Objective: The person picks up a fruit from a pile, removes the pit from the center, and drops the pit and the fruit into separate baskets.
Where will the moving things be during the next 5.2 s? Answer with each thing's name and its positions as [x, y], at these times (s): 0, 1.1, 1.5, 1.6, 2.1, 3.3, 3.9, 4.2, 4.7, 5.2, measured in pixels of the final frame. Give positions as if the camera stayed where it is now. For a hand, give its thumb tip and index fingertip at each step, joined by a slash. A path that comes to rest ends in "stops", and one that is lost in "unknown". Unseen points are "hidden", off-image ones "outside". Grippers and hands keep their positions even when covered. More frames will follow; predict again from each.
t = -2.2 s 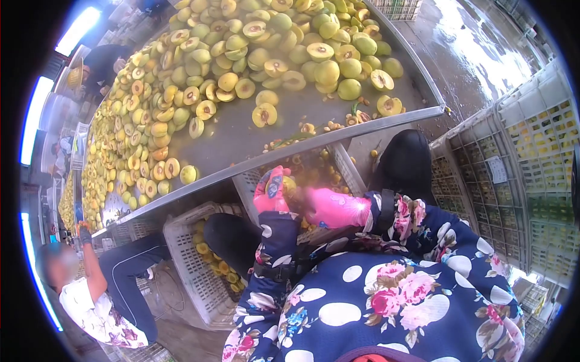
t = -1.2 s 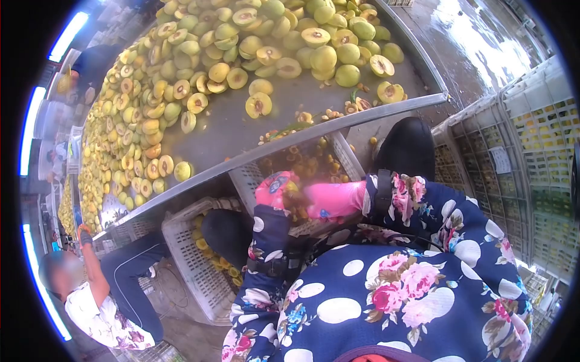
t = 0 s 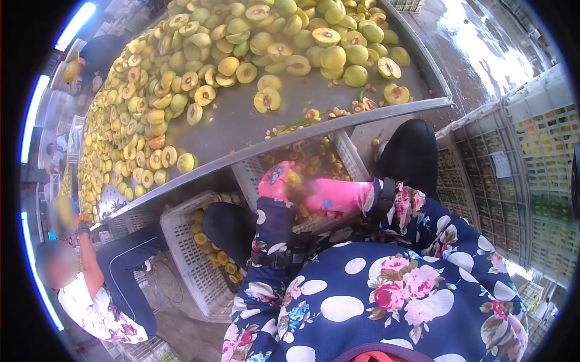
pitting knife: [304, 190] [290, 179] [284, 175] [281, 170] [305, 160] [307, 179] [314, 187] [313, 188] [311, 188] [314, 195]
yellow-green peach half: [187, 163] [187, 164] [209, 148] [232, 148] [276, 164] [291, 172] [301, 176] [300, 178] [300, 178] [208, 203]
left hand: [284, 165]/[286, 162] [181, 158]/[171, 158] [191, 156]/[206, 132] [207, 157]/[227, 129] [252, 151]/[272, 131] [270, 158]/[285, 148] [290, 162]/[295, 161] [291, 165]/[295, 164] [290, 164]/[296, 162] [191, 191]/[199, 184]
right hand: [307, 206]/[312, 209] [344, 220]/[342, 213] [290, 197]/[290, 193] [286, 192]/[284, 188] [303, 177]/[301, 173] [311, 198]/[317, 187] [321, 205]/[321, 196] [320, 211]/[323, 202] [315, 207]/[324, 212] [324, 212]/[328, 209]

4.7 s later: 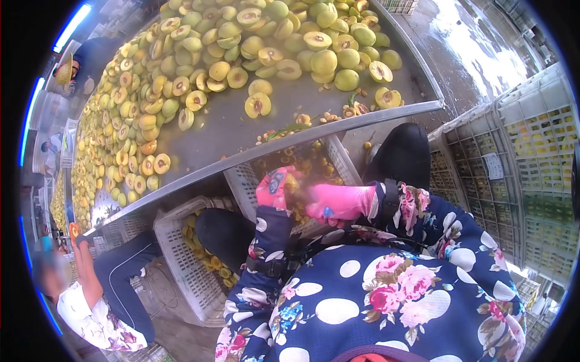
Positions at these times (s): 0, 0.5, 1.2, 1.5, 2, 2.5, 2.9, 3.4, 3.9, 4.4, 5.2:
pitting knife: [303, 195] [306, 201] [322, 176] [313, 169] [295, 182] [304, 188] [300, 195] [296, 178] [293, 162] [289, 145] [311, 182]
yellow-green peach half: [292, 185] [200, 210] hidden hidden hidden hidden hidden hidden hidden hidden hidden
yellow-green peach half: [257, 105] [257, 105] [268, 106] [245, 131] [274, 173] [290, 178] [291, 177] hidden hidden hidden hidden
yellow-green peach half: [186, 119] [186, 119] [186, 119] [186, 119] [186, 119] [186, 119] [186, 119] [186, 119] [188, 114] [243, 135] [286, 169]
left hand: [281, 170]/[288, 168] [183, 198]/[191, 190] [266, 104]/[260, 103] [226, 119]/[247, 107] [254, 157]/[276, 148] [274, 159]/[286, 158] [272, 165]/[287, 157] [174, 195]/[171, 196] [192, 114]/[188, 114] [238, 127]/[237, 117] [261, 151]/[286, 144]
right hand: [307, 214]/[316, 218] [317, 218]/[320, 214] [324, 191]/[330, 189] [314, 187]/[320, 183] [302, 202]/[310, 189] [314, 209]/[311, 198] [311, 214]/[316, 224] [330, 221]/[333, 216] [320, 202]/[325, 195] [289, 165]/[287, 160] [318, 204]/[323, 192]

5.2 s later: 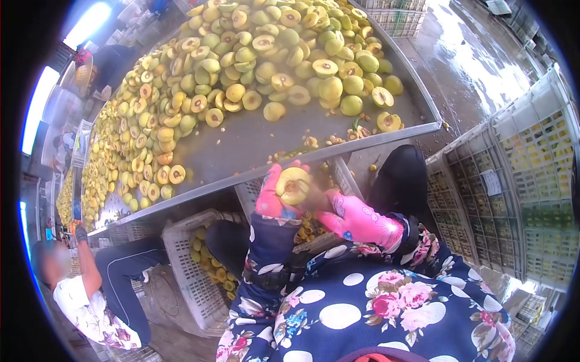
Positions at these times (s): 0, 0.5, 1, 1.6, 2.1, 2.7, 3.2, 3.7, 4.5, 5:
pitting knife: [314, 197] [311, 199] [313, 202] [302, 202] [293, 207] [293, 209] [287, 215] [315, 210] [319, 198] [296, 188]
yellow-green peach half: [294, 186] [300, 188] [302, 189] [299, 186] [289, 190] [287, 194] [281, 199] [199, 214] hidden hidden
yellow-green peach half: [214, 117] [214, 117] [214, 117] [214, 117] [214, 117] [214, 117] [214, 117] [214, 117] [221, 123] [261, 169]
left hand: [272, 169]/[294, 163] [279, 175]/[297, 165] [287, 173]/[296, 170] [279, 175]/[291, 168] [270, 179]/[281, 173] [267, 183]/[278, 178] [261, 188]/[272, 183] [174, 209]/[191, 196] [223, 127]/[213, 122] [247, 158]/[264, 150]
right hand: [320, 217]/[325, 206] [315, 219]/[316, 204] [315, 219]/[310, 201] [313, 219]/[314, 228] [304, 225]/[309, 232] [305, 226]/[313, 232] [300, 233]/[302, 238] [320, 226]/[322, 228] [317, 208]/[323, 211] [299, 206]/[302, 199]

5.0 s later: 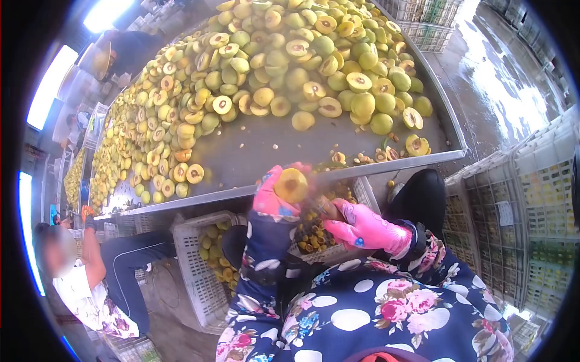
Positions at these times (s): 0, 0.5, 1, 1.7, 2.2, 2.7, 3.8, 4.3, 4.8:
pitting knife: [326, 208] [332, 215] [339, 214] [340, 220] [335, 232] [340, 222] [332, 206] [332, 211] [321, 210]
yellow-green peach half: [291, 185] [316, 203] [326, 201] [334, 208] [281, 212] hidden hidden hidden hidden
yellow-green peach half: [303, 120] [303, 120] [303, 120] [303, 120] [303, 120] [303, 120] [317, 194] [320, 197] [313, 198]
left hand: [277, 171]/[295, 164] [298, 187]/[314, 177] [307, 187]/[322, 179] [321, 191]/[332, 189] [256, 199]/[271, 191] [290, 125]/[272, 117] [302, 177]/[320, 173] [311, 181]/[321, 180] [301, 184]/[310, 182]
right hand: [328, 228]/[330, 219] [336, 235]/[342, 226] [339, 233]/[346, 224] [342, 240]/[340, 226] [342, 250]/[345, 258] [346, 234]/[350, 229] [335, 226]/[340, 212] [336, 230]/[339, 220] [329, 225]/[323, 215]

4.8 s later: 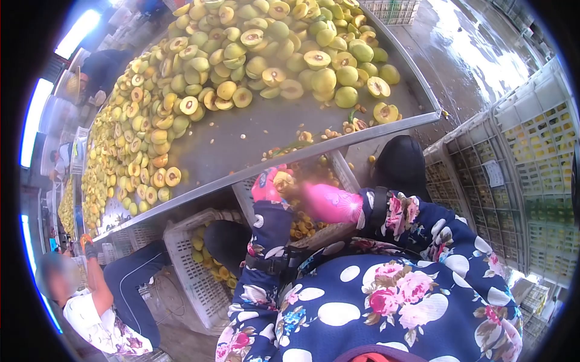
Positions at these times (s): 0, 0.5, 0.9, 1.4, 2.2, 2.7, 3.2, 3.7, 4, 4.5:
pitting knife: [295, 192] [292, 190] [284, 195] [293, 192] [300, 204] [302, 204] [300, 207] [308, 211] [298, 215] hidden
yellow-green peach half: [284, 181] [280, 182] [273, 186] [268, 197] [278, 196] [283, 195] [286, 197] [297, 199] [293, 198] hidden
left hand: [269, 169]/[279, 166] [266, 174]/[275, 168] [264, 177]/[274, 172] [247, 187]/[257, 179] [255, 184]/[271, 171] [261, 188]/[276, 169] [266, 189]/[279, 172] [286, 187]/[291, 181] [280, 188]/[288, 182] [178, 209]/[176, 209]
right hand: [304, 206]/[297, 197] [298, 200]/[297, 196] [287, 207]/[277, 196] [292, 208]/[295, 199] [306, 227]/[312, 217] [305, 226]/[310, 219] [302, 225]/[300, 219] [312, 225]/[313, 215] [306, 233]/[313, 239] [318, 229]/[323, 220]

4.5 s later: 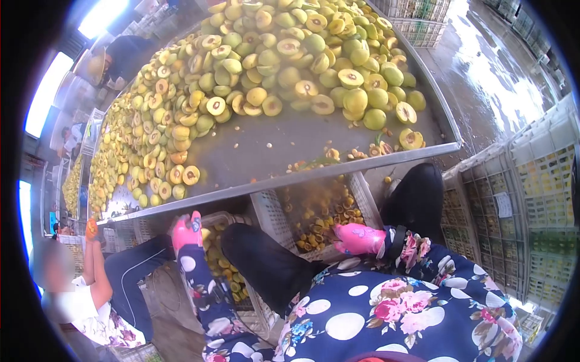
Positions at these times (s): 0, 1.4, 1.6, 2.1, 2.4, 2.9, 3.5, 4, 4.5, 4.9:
pitting knife: hidden [330, 197] [330, 200] [330, 205] [329, 208] [324, 208] [335, 212] [342, 215] [332, 191] [331, 204]
yellow-green peach half: [272, 106] [312, 185] [318, 189] [321, 193] [321, 195] [317, 194] hidden hidden hidden hidden
yellow-green peach half: [253, 110] [253, 110] [253, 110] [253, 110] [253, 110] [253, 110] [253, 110] [267, 112] [309, 173] [314, 193]
left hand: [195, 210]/[192, 209] [291, 159]/[316, 158] [298, 165]/[322, 165] [297, 171]/[315, 173] [299, 176]/[318, 178] [291, 176]/[315, 175] [210, 188]/[205, 182] [270, 115]/[266, 109] [293, 164]/[311, 158] [295, 177]/[315, 171]
right hand: [335, 245]/[340, 236] [335, 218]/[342, 206] [336, 219]/[343, 210] [335, 225]/[340, 219] [333, 225]/[339, 219] [332, 231]/[342, 238] [341, 241]/[347, 232] [345, 227]/[350, 225] [336, 212]/[337, 210] [336, 224]/[341, 214]

